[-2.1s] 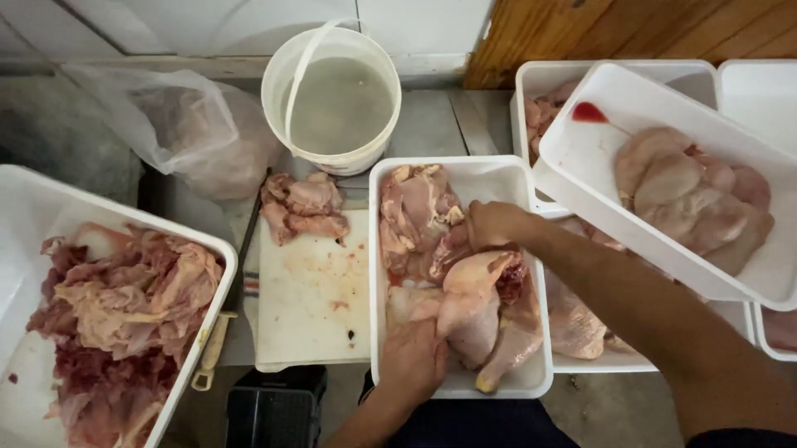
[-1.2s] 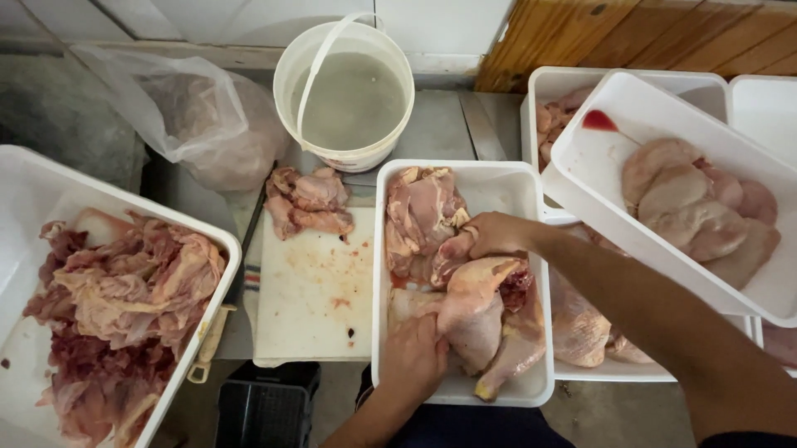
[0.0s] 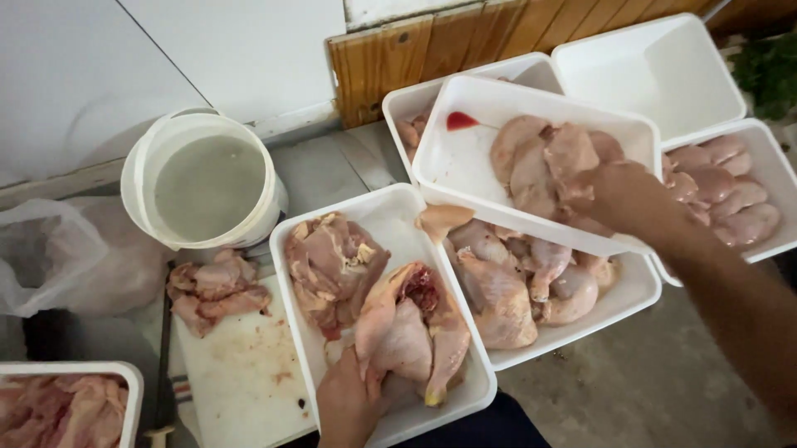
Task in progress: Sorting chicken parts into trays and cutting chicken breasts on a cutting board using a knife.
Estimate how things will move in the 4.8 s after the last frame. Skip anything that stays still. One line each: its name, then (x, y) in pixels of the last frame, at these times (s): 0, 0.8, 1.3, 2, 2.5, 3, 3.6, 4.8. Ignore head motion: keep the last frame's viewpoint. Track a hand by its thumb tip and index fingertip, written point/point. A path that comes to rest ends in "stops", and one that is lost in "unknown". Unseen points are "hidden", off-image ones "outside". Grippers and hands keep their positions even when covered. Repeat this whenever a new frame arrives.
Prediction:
skinless chicken breast: (443, 221) (443, 221) (455, 239) (454, 241) (462, 241) (560, 158) (551, 165) (551, 165)
dark boneless chicken thigh: (334, 258) (334, 258) (334, 258) (334, 258) (334, 258) (334, 258) (327, 250) (363, 231)
bone-in chicken leg section: (408, 321) (406, 319) (408, 316) (407, 317) (406, 316) (410, 320) (409, 342) (414, 318)
left hand: (373, 369)/(361, 356) (369, 366)/(358, 357) (370, 362)/(358, 349) (369, 363)/(358, 356) (366, 357)/(351, 351) (393, 366)/(369, 355) (405, 378)/(384, 366) (402, 379)/(381, 366)
right hand: (568, 205)/(576, 194) (452, 228)/(439, 215) (465, 244)/(458, 233) (454, 242)/(448, 230) (468, 252)/(453, 249) (568, 178)/(547, 152) (325, 288)/(306, 260) (387, 228)/(355, 207)

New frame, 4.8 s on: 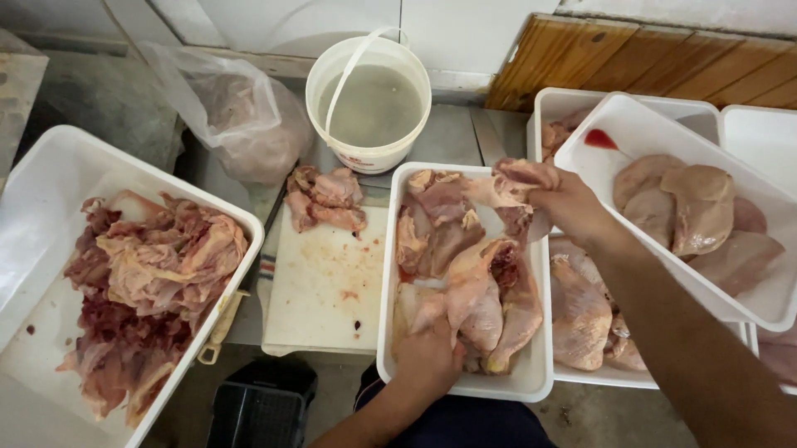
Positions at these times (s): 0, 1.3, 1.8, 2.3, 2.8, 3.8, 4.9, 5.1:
dark boneless chicken thigh: (508, 189) (498, 210) stops
large skinless chicken breast: (442, 234) (426, 231) (427, 225) (449, 183) (710, 130) (608, 168) stops
bone-in chicken leg section: (491, 296) (488, 301) (488, 297) (483, 287) (470, 281) (462, 280) (376, 245) (325, 289)
left hand: (458, 344)/(443, 325) (457, 346)/(442, 333) (457, 332)/(443, 321) (455, 330)/(440, 322) (447, 333)/(434, 317) (440, 302)/(428, 300) (397, 379)/(392, 416) (342, 417)/outside
right hand: (527, 197)/(503, 169) (445, 220)/(434, 198) (425, 220)/(428, 211) (466, 214)/(463, 168) (757, 133)/(772, 109) (580, 300)/(577, 293) (520, 375)/(513, 353) (500, 405)/(494, 374)

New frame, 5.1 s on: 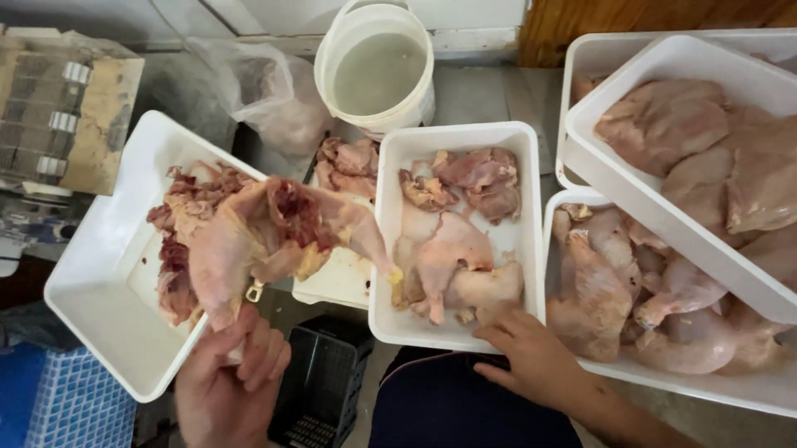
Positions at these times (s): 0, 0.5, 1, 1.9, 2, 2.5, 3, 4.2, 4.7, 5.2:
white plastic tray: (457, 236) (455, 239) (433, 235) (433, 235) (433, 235) (433, 235) (442, 245) (485, 261) (323, 260) (130, 254)
bone-in chicken leg section: (284, 230) (331, 247) (361, 259) (323, 256) (323, 264) stops
small chicken skin scrap: (426, 190) (426, 190) (425, 191) (215, 168) stops
left hand: (244, 322)/(237, 353) (282, 296)/(277, 307) (284, 301)/(296, 311) (172, 300)/(181, 275) (186, 320)/(195, 298) (323, 315)/(325, 328) (383, 323)/(383, 319) (368, 341)/(370, 333) (240, 407)/(229, 407) (40, 422)/(32, 426)
right hand: (475, 367)/(474, 337) (470, 359)/(474, 329) (399, 208)/(403, 192) (198, 179)/(190, 147) (277, 191)/(274, 161) (510, 327)/(536, 315) (502, 333)/(538, 319) (575, 372)/(580, 328) unknown

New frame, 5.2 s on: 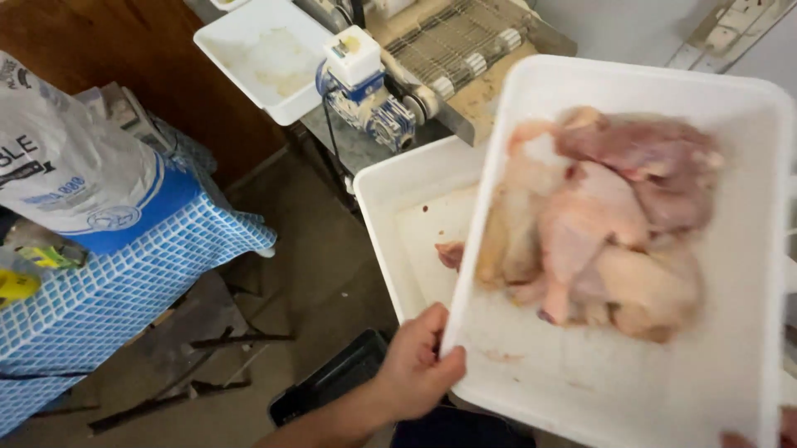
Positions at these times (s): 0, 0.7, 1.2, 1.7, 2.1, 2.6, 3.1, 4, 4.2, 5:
white plastic tray: (623, 255) (484, 63) (472, 51) (466, 82) stops
bone-in chicken leg section: (612, 347) (612, 347) (612, 347) (612, 347) (612, 347) (604, 345) (693, 400) (758, 403) (767, 396) (752, 398)
slim white-handled knife: hidden hidden hidden hidden hidden outside outside (732, 426) stops
left hand: (462, 350)/(453, 348) (388, 96)/(391, 92) (402, 89)/(378, 73) (441, 130)/(428, 89) (523, 404)/(543, 392) (584, 380)/(559, 330) (653, 418)/(653, 358) (720, 416)/(723, 386) (742, 413)/(740, 387) (727, 415)/(718, 391)

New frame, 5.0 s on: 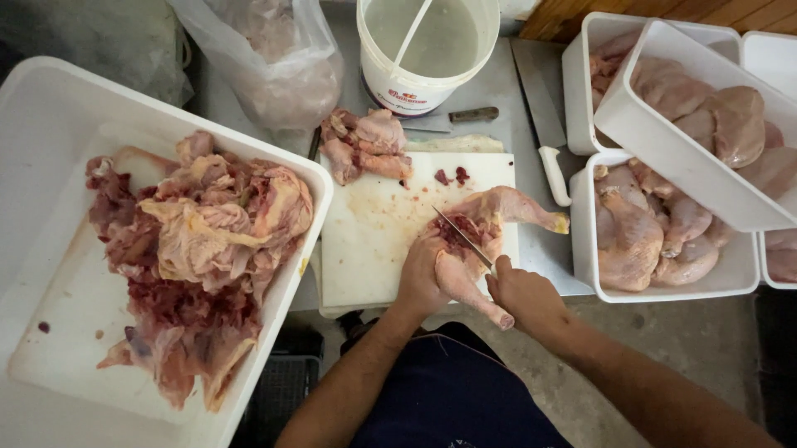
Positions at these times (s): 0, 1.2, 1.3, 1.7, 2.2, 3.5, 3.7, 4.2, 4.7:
bone-in chicken leg section: (470, 236) (437, 218) (440, 215) (442, 216) (443, 223) (394, 275) (388, 279) (392, 242) (391, 219)
slim white-handled knife: (477, 253) (442, 224) (444, 223) (450, 231) (447, 235) (464, 270) (522, 311) (470, 248) (503, 287)
left hand: (463, 269)/(448, 252) (436, 251)/(425, 237) (434, 250)/(423, 237) (427, 252)/(420, 238) (430, 251)/(423, 242) (395, 277)/(382, 262) (377, 279)/(373, 250) (372, 273)/(346, 231) (424, 248)/(430, 227)
right hand: (487, 279)/(504, 279) (451, 245)/(476, 248) (450, 244)/(475, 248) (454, 250)/(474, 251) (459, 260)/(475, 249) (481, 291)/(491, 281) (539, 331)/(548, 335) (470, 266)/(487, 264) (514, 321)/(525, 318)

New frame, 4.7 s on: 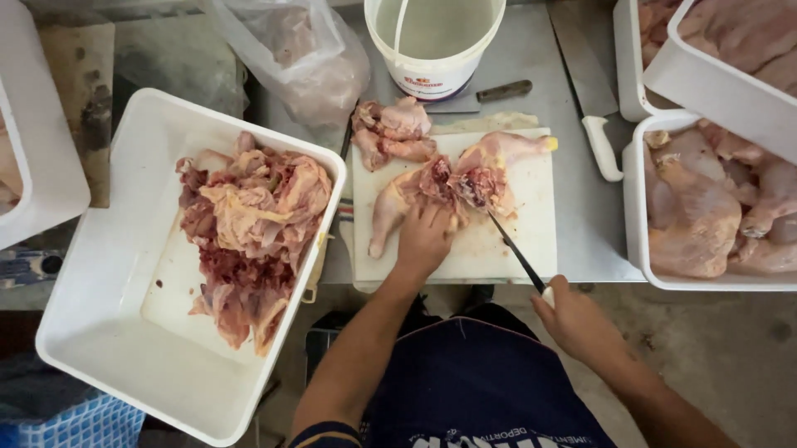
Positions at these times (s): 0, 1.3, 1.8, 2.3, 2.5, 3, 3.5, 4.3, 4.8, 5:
bone-in chicken leg section: (411, 199) (413, 203) (413, 203) (413, 203) (413, 203) (415, 198) (569, 189) (706, 162) (694, 169) (694, 169)
slim white-handled knife: (528, 268) (505, 269) (499, 285) (522, 321) (546, 316) (623, 318) (713, 347) (737, 344) (699, 312) (668, 305)
left hand: (446, 227)/(449, 207) (374, 268)/(381, 260) (338, 282)/(339, 255) (386, 290)/(394, 284) (266, 276)/(271, 276) (388, 242)/(374, 240) (550, 288)/(551, 296) (758, 237)/(733, 170) (626, 199)/(626, 161) (515, 180)/(504, 154)
right hand: (536, 302)/(553, 300) (523, 296)/(543, 289) (508, 322)/(520, 309) (522, 356)/(540, 362) (548, 354)/(565, 358) (624, 356)/(646, 364) (713, 387)/(716, 388) (732, 390)/(734, 391) (689, 358)/(703, 357) (663, 347)/(672, 355)

